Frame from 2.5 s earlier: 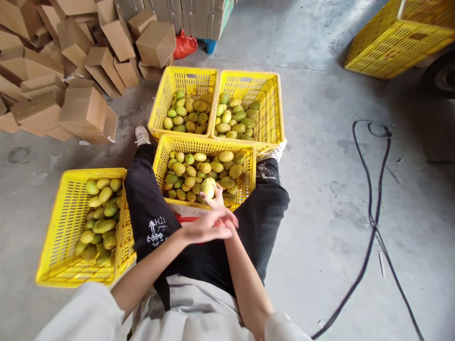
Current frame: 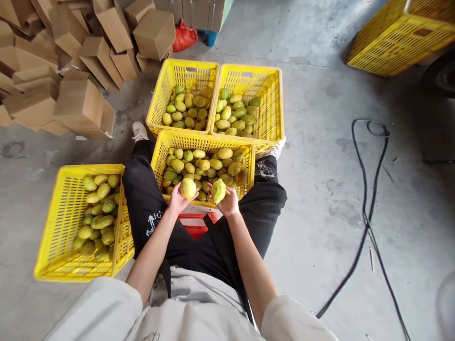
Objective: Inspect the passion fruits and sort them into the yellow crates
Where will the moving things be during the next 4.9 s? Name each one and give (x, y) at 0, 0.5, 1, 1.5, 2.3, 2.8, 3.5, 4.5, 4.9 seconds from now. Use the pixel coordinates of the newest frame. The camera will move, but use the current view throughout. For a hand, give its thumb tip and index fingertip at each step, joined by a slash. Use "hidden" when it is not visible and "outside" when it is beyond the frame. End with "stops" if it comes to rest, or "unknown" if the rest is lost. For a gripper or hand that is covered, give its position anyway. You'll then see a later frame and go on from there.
yellow oval fruit: (188, 189) (189, 192) (188, 190) (189, 190) (187, 191) (191, 189) (189, 187) (194, 129) (197, 136)
green oval fruit: (218, 191) (213, 195) (214, 195) (210, 192) (208, 191) (212, 192) (214, 191) (219, 131) (223, 137)
left hand: (181, 182)/(190, 180) (184, 184)/(192, 182) (186, 185)/(188, 183) (183, 185)/(190, 183) (180, 187)/(186, 185) (186, 182)/(195, 181) (183, 184)/(193, 179) (185, 119)/(198, 119) (196, 125)/(206, 130)
right hand: (225, 186)/(219, 183) (217, 188)/(210, 187) (215, 189)/(211, 186) (216, 193)/(215, 185) (215, 189)/(213, 183) (216, 185)/(214, 180) (221, 183)/(211, 180) (233, 122)/(222, 114) (225, 127)/(217, 126)

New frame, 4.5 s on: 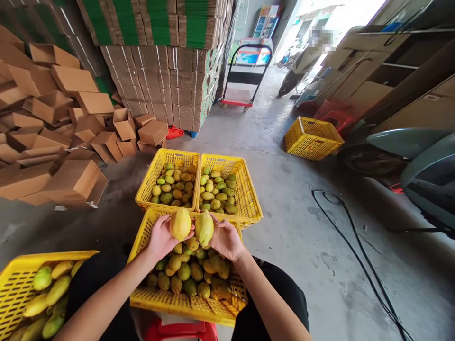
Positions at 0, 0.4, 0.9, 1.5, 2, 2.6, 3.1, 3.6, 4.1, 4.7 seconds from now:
left hand: (172, 213)/(184, 213) (182, 220)/(192, 224) (177, 214)/(186, 212) (179, 216)/(189, 217) (179, 214)/(188, 214) (178, 214)/(187, 215) (181, 214)/(186, 215) (175, 211)/(185, 212) stops

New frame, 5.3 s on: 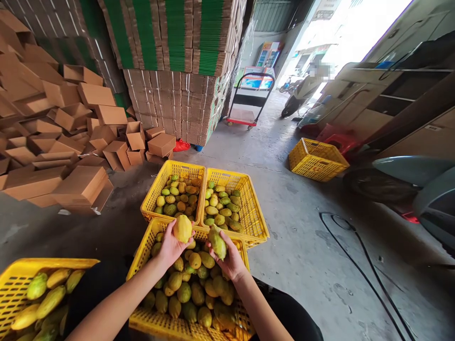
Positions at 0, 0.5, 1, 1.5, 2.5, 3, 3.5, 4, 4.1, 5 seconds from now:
yellow oval fruit: (183, 228) (186, 229) (187, 231) (189, 235) (186, 233) (190, 233) stops
left hand: (179, 219)/(187, 219) (180, 224)/(188, 222) (182, 221)/(192, 221) (187, 223)/(197, 225) (182, 219)/(194, 227) (187, 224)/(195, 228) (186, 225)/(196, 228) (190, 226)/(196, 226) (189, 226)/(197, 227) (186, 226)/(197, 224)

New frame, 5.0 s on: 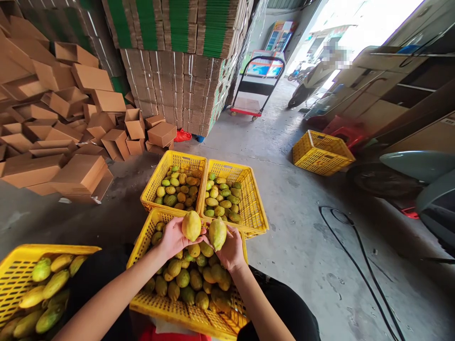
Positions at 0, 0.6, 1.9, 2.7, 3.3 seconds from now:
yellow oval fruit: (191, 225) (189, 226) (186, 224) (182, 218) (182, 221)
left hand: (186, 218)/(197, 215) (189, 218)/(193, 213) (183, 212)/(194, 217) (177, 206)/(189, 208) (179, 208)/(188, 212)

